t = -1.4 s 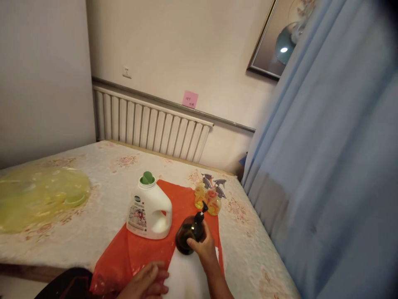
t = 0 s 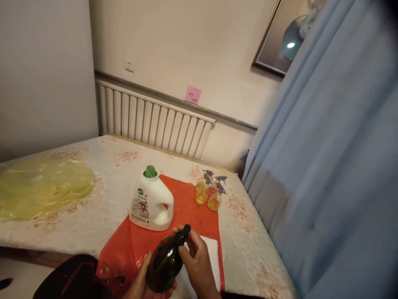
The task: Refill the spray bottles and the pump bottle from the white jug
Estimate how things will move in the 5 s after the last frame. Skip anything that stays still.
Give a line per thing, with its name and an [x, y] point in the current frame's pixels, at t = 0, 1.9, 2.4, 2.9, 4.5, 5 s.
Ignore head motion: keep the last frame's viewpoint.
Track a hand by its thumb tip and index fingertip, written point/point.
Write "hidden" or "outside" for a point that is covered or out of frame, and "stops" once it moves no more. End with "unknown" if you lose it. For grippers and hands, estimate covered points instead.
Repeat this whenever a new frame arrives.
dark green round bottle: [165, 262] [188, 230] [205, 208] stops
black pump head with white tube: [184, 233] [200, 211] [212, 198] stops
left hand: [160, 254]/[169, 257] [168, 251]/[180, 259] unknown
right hand: [179, 250]/[178, 230] [185, 237]/[192, 214] [201, 208]/[209, 200] [206, 229]/[209, 219] [195, 247]/[202, 221] [200, 213]/[211, 205]

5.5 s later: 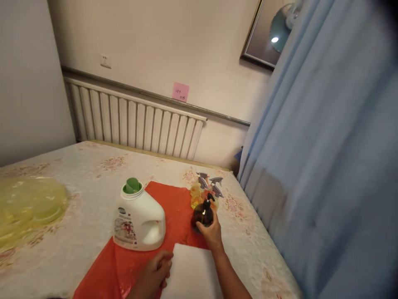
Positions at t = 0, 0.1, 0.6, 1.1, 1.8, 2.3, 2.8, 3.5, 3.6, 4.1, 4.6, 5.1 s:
dark green round bottle: [202, 217] [201, 220] [174, 292] outside outside outside outside outside outside outside outside outside
black pump head with white tube: [209, 200] [206, 201] [181, 251] [178, 263] [174, 257] [170, 252] [155, 239] [157, 247] [147, 236] [149, 246] [140, 249] [144, 259]
left hand: [175, 258]/[175, 259] [176, 252]/[176, 251] [181, 261]/[187, 242] [178, 284]/[186, 254] [176, 271]/[179, 254] [172, 263]/[177, 241] [163, 249]/[166, 234] [158, 250]/[162, 234] [157, 249]/[161, 233] [160, 251]/[159, 235] [159, 258]/[153, 239] [157, 267]/[157, 244]
right hand: [199, 222]/[208, 207] [198, 226]/[207, 208] outside/[180, 250] outside/[178, 259] outside/[173, 276] outside/[175, 275] outside/[177, 270] outside/[175, 270] outside/[175, 270] outside/[172, 273] outside/[172, 273] outside/[171, 276]

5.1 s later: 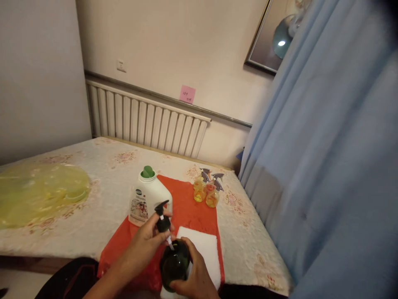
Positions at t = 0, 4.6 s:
dark green round bottle: [175, 265] [160, 167]
right hand: [174, 287]/[178, 241] [166, 173]/[156, 158]

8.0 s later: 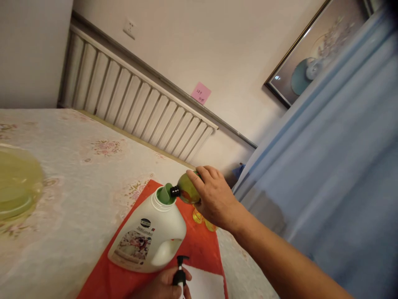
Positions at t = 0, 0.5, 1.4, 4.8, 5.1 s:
dark green round bottle: [190, 188] [212, 240] outside [161, 184] [161, 184]
black pump head with white tube: [180, 269] [182, 269] [185, 257] [169, 172] [169, 172]
left hand: [184, 290]/[188, 277] [187, 289]/[190, 276] [198, 271]/[198, 259] unknown
right hand: [197, 196]/[187, 174] [210, 257]/[213, 220] outside [198, 208]/[208, 205] unknown

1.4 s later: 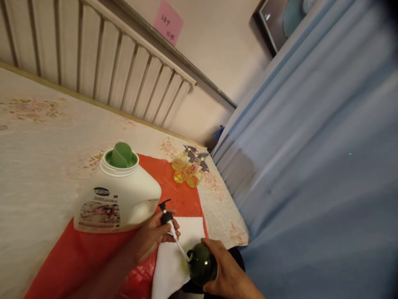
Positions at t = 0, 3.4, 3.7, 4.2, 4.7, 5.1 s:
dark green round bottle: [202, 264] [129, 153] stops
black pump head with white tube: [165, 213] [135, 138] stops
yellow ribbed spray bottle: [180, 174] [180, 173] [179, 175] [178, 178] [197, 218] [228, 294]
gray and pale green spray trigger head: [191, 157] [190, 158] [189, 159] [188, 161] [199, 185] [226, 241]
right hand: [205, 290]/[201, 240] [176, 171]/[186, 167] unknown

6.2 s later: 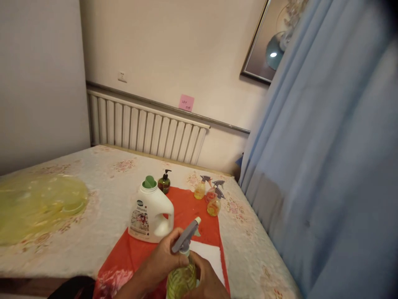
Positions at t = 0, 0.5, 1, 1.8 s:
gray and pale green spray trigger head: [186, 237] [186, 239] [185, 231] [163, 216]
left hand: [191, 260]/[190, 241] [191, 260]/[189, 249] [189, 251]/[192, 237] [169, 225]/[172, 218]

